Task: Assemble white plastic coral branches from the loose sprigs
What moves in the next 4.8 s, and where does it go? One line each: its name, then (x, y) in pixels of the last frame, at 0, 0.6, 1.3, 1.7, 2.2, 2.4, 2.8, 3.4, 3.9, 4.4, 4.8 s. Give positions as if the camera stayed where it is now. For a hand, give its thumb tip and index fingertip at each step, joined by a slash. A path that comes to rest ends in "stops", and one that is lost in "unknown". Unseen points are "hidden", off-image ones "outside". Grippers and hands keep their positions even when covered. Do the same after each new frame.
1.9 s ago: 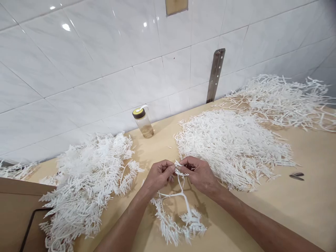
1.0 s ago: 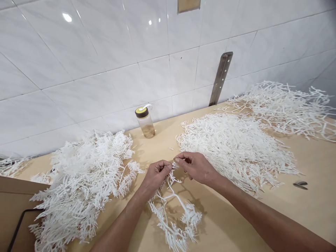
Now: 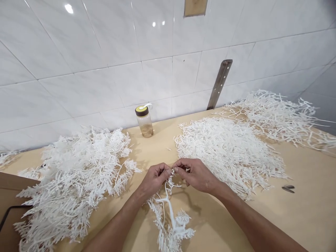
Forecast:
white plastic coral branch: (170, 210) (171, 211) (175, 212) (176, 211) (176, 210) (176, 209) (177, 210) (177, 209) (178, 209) (178, 214) (176, 211)
right hand: (176, 168)/(172, 172) (178, 169)/(171, 172) (194, 149)/(192, 149) (177, 167)/(173, 169) (178, 169)/(176, 172) (181, 165)/(179, 169) (198, 148)/(196, 147) (175, 167)/(173, 169) (178, 166)/(176, 170) (194, 149)/(195, 152) (193, 153)/(188, 151)

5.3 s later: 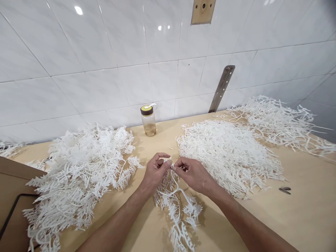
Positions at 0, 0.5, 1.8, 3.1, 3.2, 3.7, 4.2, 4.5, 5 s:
white plastic coral branch: (177, 200) (177, 197) (178, 195) (171, 197) (171, 197) (165, 193) (168, 199) stops
left hand: (173, 160)/(169, 158) (172, 161)/(168, 159) (171, 159)/(167, 165) (174, 161)/(168, 169) (174, 162)/(169, 169) (169, 159)/(162, 168) (173, 163)/(164, 172) stops
right hand: (175, 167)/(176, 172) (174, 164)/(174, 167) (174, 163)/(174, 168) (174, 168)/(174, 170) (174, 169)/(174, 172) (171, 171)/(171, 174) (176, 164)/(173, 165) (176, 165)/(173, 167) (179, 170)/(178, 172)

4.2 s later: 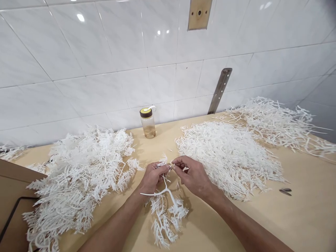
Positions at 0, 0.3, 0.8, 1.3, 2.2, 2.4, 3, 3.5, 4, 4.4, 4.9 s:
left hand: (172, 165)/(163, 174) (173, 166)/(163, 175) (174, 166)/(165, 175) (168, 161)/(163, 168) (173, 167)/(168, 164) (176, 171)/(171, 169) (182, 173)/(177, 173) (179, 173)/(174, 169) (175, 168)/(171, 170) (174, 164)/(174, 170) (176, 166)/(175, 171)
right hand: (174, 166)/(172, 166) (174, 167)/(172, 169) (178, 171)/(177, 174) (182, 166)/(181, 169) (193, 164)/(191, 167) (219, 139)/(222, 131) (183, 162)/(180, 160) (178, 165)/(178, 169) (179, 164)/(180, 169) (177, 170)/(179, 174) (178, 165)/(181, 172)

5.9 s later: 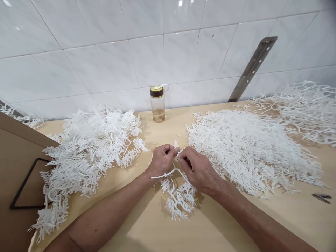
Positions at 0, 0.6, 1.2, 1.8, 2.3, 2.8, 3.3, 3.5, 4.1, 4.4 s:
right hand: (182, 158)/(182, 164) (186, 150)/(187, 150) (179, 155)/(184, 161) (179, 153)/(183, 160) (181, 153)/(183, 158) (177, 164)/(177, 169) (230, 131)/(230, 125) (231, 130)/(230, 125) (186, 152)/(186, 157) (184, 151)/(187, 157)

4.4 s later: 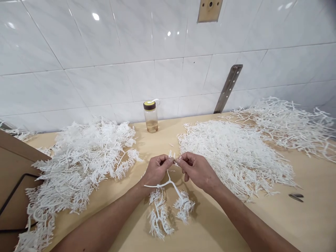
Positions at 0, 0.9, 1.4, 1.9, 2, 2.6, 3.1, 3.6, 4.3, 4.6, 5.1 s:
left hand: (175, 158)/(172, 166) (182, 164)/(180, 172) (182, 166)/(179, 173) (179, 161)/(177, 166) (178, 161)/(175, 166) (175, 164)/(173, 168) (177, 160)/(176, 165) (179, 162)/(174, 169) (178, 161)/(175, 166) (177, 160)/(175, 165) (175, 161)/(173, 167)
right hand: (176, 160)/(179, 166) (193, 150)/(192, 152) (180, 162)/(181, 166) (177, 159)/(181, 167) (177, 160)/(179, 167) (174, 170)/(173, 178) (181, 157)/(184, 160) (176, 162)/(179, 167) (176, 162)/(181, 166) (174, 160)/(179, 166) (174, 163)/(181, 169)

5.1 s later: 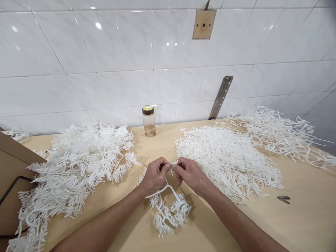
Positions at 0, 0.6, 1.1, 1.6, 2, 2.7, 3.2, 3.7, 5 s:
white plastic coral branch: (168, 197) (165, 200) (164, 201) (165, 200) (167, 196) (166, 189) (172, 171) (171, 175) (154, 176)
left hand: (172, 164)/(170, 170) (177, 169)/(173, 177) (175, 168)/(175, 176) (174, 164)/(171, 171) (170, 159)/(170, 161) (164, 154)/(164, 153) (169, 159)/(177, 168) (173, 172)/(176, 175) (173, 196)/(180, 193)
right hand: (171, 166)/(177, 172) (173, 167)/(178, 173) (202, 147)/(207, 150) (202, 145)/(204, 147) (208, 143)/(207, 142) (174, 183)/(179, 187) (181, 159)/(183, 165) (181, 164)/(183, 169) (169, 173)/(172, 181)

